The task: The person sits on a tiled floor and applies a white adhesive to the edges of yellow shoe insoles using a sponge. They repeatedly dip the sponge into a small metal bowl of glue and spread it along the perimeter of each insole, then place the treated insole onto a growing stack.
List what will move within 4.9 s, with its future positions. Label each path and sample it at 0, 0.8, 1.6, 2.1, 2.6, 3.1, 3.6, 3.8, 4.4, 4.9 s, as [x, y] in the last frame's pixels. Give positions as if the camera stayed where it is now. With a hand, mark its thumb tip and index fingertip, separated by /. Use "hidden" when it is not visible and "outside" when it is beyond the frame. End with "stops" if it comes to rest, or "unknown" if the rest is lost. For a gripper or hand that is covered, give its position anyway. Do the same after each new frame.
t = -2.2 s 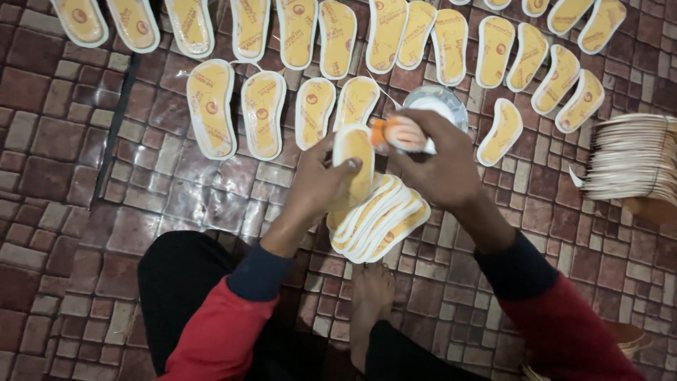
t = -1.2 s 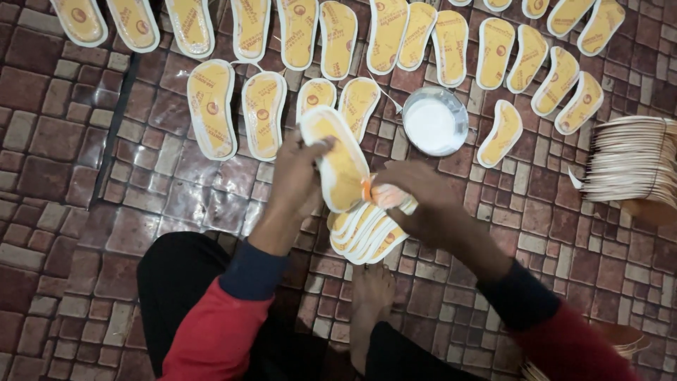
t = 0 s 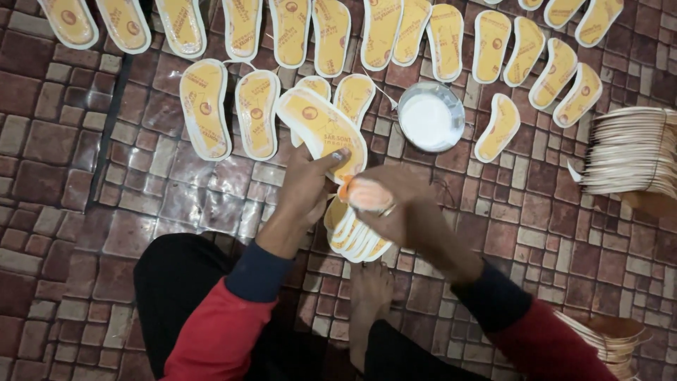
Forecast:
orange and white sponge: [365, 194] [465, 132] [407, 128] [390, 132] [401, 145] [384, 188] [276, 117] [201, 111] [198, 118] [394, 97]
yellow insole with white edge: [326, 132] [327, 152] [361, 172] [361, 173] [359, 170] [344, 161] [248, 119] [171, 95] [143, 101] [152, 113]
left hand: [350, 150]/[339, 138] [333, 140]/[327, 131] [368, 167]/[359, 140] [368, 168]/[360, 139] [368, 163]/[357, 136] [335, 138]/[328, 125] [248, 120]/[226, 101] [168, 103]/[153, 85] [137, 100]/[107, 94] [358, 214]/[340, 210]
right hand: [357, 212]/[354, 185] [452, 139]/[462, 118] [408, 148]/[398, 108] [396, 154]/[379, 115] [400, 162]/[388, 131] [375, 201]/[374, 169] [265, 133]/[270, 109] [188, 125]/[195, 94] [186, 134]/[190, 114] [382, 115]/[387, 78]

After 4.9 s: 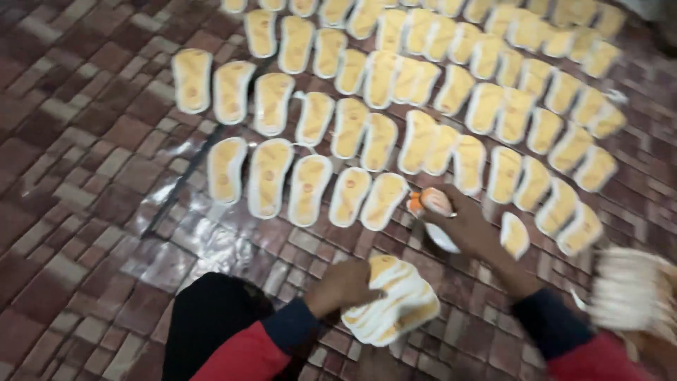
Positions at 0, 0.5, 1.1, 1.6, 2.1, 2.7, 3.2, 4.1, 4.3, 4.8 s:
orange and white sponge: [431, 201] [473, 213] [469, 227] [497, 235] [491, 233] [428, 282] [472, 217] [450, 220] [447, 222] [462, 221]
yellow insole with white edge: hidden [383, 281] [403, 248] [409, 240] [425, 226] [420, 220] [426, 223] [418, 249] stops
left hand: [382, 291]/[364, 284] [390, 302]/[369, 273] [411, 255]/[400, 233] [405, 247]/[395, 228] [423, 233]/[418, 216] [412, 231]/[406, 213] [420, 243]/[416, 219] [432, 251]/[419, 226] [429, 248]/[420, 225] [427, 246]/[418, 223]
right hand: [419, 213]/[427, 186] [462, 222]/[469, 201] [460, 240]/[469, 219] [488, 240]/[505, 224] [478, 242]/[491, 220] [423, 296]/[419, 267] [462, 226]/[472, 202] [442, 234]/[443, 207] [444, 237]/[439, 212] [453, 234]/[453, 208]

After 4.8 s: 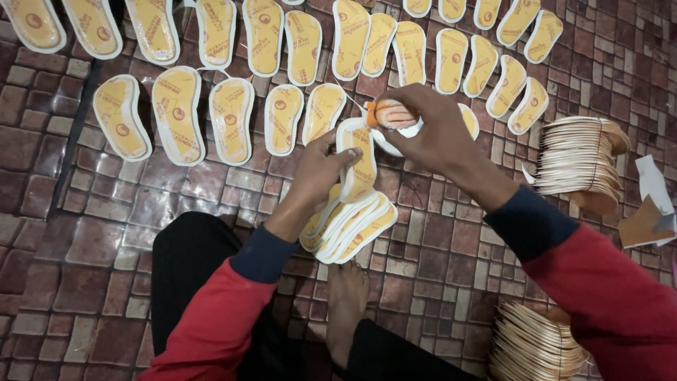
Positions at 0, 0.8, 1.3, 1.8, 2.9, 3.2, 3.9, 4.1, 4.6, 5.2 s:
orange and white sponge: [390, 114] [385, 155] [380, 167] [398, 124] [423, 158] [410, 179] [523, 140] [513, 142] [448, 122] [408, 126]
yellow insole with white edge: [357, 160] [331, 126] [337, 125] [335, 134] [368, 166] [380, 175] [506, 132] [499, 145] [488, 151] [488, 151]
yellow insole with white edge: hidden hidden hidden hidden hidden hidden hidden [332, 202] [332, 202] [336, 146]
left hand: [361, 153]/[351, 131] [345, 142]/[335, 130] [347, 145]/[344, 136] [343, 130]/[330, 117] [373, 147]/[366, 138] [378, 155]/[367, 149] [383, 171]/[380, 159] [362, 190]/[344, 170] [338, 209]/[322, 190] [342, 139]/[318, 124]
right hand: [384, 132]/[378, 101] [379, 170]/[378, 144] [382, 183]/[366, 159] [387, 142]/[396, 110] [406, 163]/[419, 146] [378, 208]/[422, 167] [491, 153]/[540, 136] [484, 149]/[529, 137] [443, 125]/[457, 108] [398, 140]/[403, 115]

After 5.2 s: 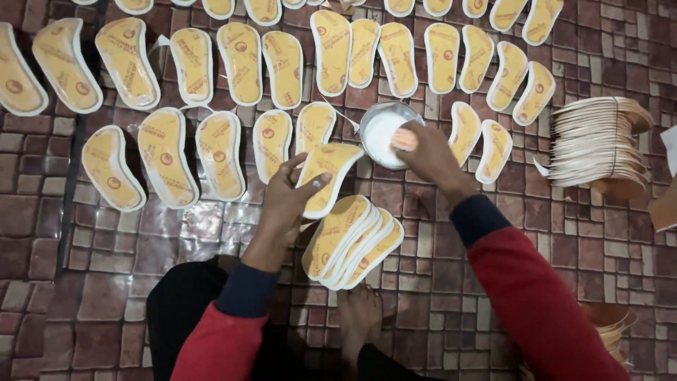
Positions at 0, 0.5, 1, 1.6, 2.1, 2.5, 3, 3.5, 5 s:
orange and white sponge: [403, 140] [432, 148] [373, 181] [368, 169] [354, 149] [354, 154] [366, 194] [364, 180] [353, 195]
yellow insole with white edge: [328, 177] [342, 166] [340, 159] [311, 176] [332, 193] [332, 192] [305, 173] [321, 158] [318, 185]
left hand: [331, 175]/[306, 157] [335, 183]/[332, 157] [334, 189]/[329, 158] [313, 168]/[296, 151] [334, 188]/[328, 161] [335, 185]/[329, 159] [293, 162]/[304, 151] [339, 188]/[329, 164] [329, 171]/[321, 158]
right hand: [394, 156]/[397, 129] [414, 161]/[427, 136] [350, 203]/[362, 166] [357, 189]/[363, 155] [358, 162]/[342, 131] [354, 169]/[341, 137] [362, 212]/[367, 177] [363, 196]/[352, 169] [352, 211]/[342, 186]

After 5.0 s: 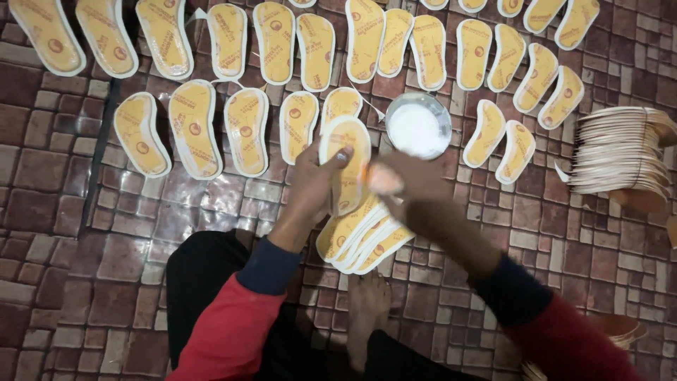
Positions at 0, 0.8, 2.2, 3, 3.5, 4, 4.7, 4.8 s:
orange and white sponge: [380, 177] [451, 135] [411, 118] [468, 163] [429, 129] [415, 133] [447, 155] [474, 166]
small metal glue bowl: [418, 126] [426, 128] [463, 192] stops
yellow insole with white edge: [346, 164] [384, 140] [379, 128] [409, 128] [409, 123] [391, 132] [384, 129] [384, 129]
left hand: [363, 148]/[352, 137] [398, 118]/[385, 111] [395, 107]/[383, 102] [367, 199]/[360, 182] [405, 161]/[395, 127] [396, 134]/[382, 126] [368, 190]/[351, 184] [365, 230]/[343, 221]
right hand: [378, 192]/[370, 167] [445, 126]/[452, 123] [415, 110]/[418, 111] [464, 159]/[471, 152] [431, 117]/[437, 123] [420, 124]/[423, 122] [442, 154]/[449, 142] [461, 170]/[475, 151]

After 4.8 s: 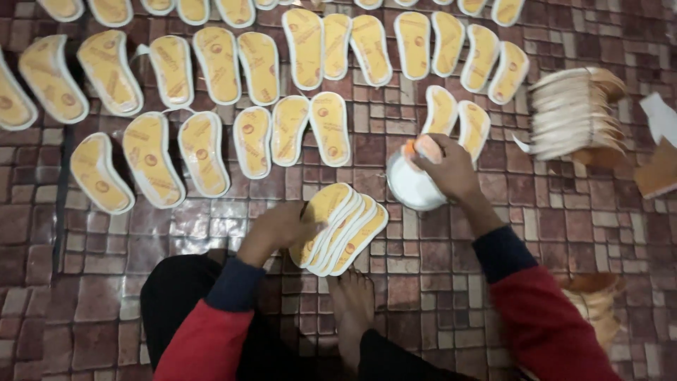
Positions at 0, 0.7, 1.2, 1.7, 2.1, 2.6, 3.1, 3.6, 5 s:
orange and white sponge: [422, 149] [458, 190] [399, 185] [367, 237] [367, 214] [385, 170] [362, 166] [365, 196] [362, 218]
yellow insole with white edge: [319, 217] [338, 192] [358, 178] [353, 169] [346, 166] [330, 188] [348, 214] [332, 200] [322, 157]
left hand: [324, 228]/[306, 224] [339, 190]/[334, 171] [353, 199]/[349, 171] [348, 195]/[343, 164] [348, 193]/[340, 162] [328, 177]/[320, 168] [350, 196]/[348, 177] [323, 175]/[323, 168] [337, 182]/[327, 167]
right hand: [409, 155]/[422, 134] [446, 198]/[455, 175] [382, 195]/[393, 164] [361, 247]/[350, 229] [367, 215]/[359, 194] [379, 179]/[380, 150] [368, 183]/[354, 153] [370, 206]/[351, 183] [351, 234]/[347, 207]

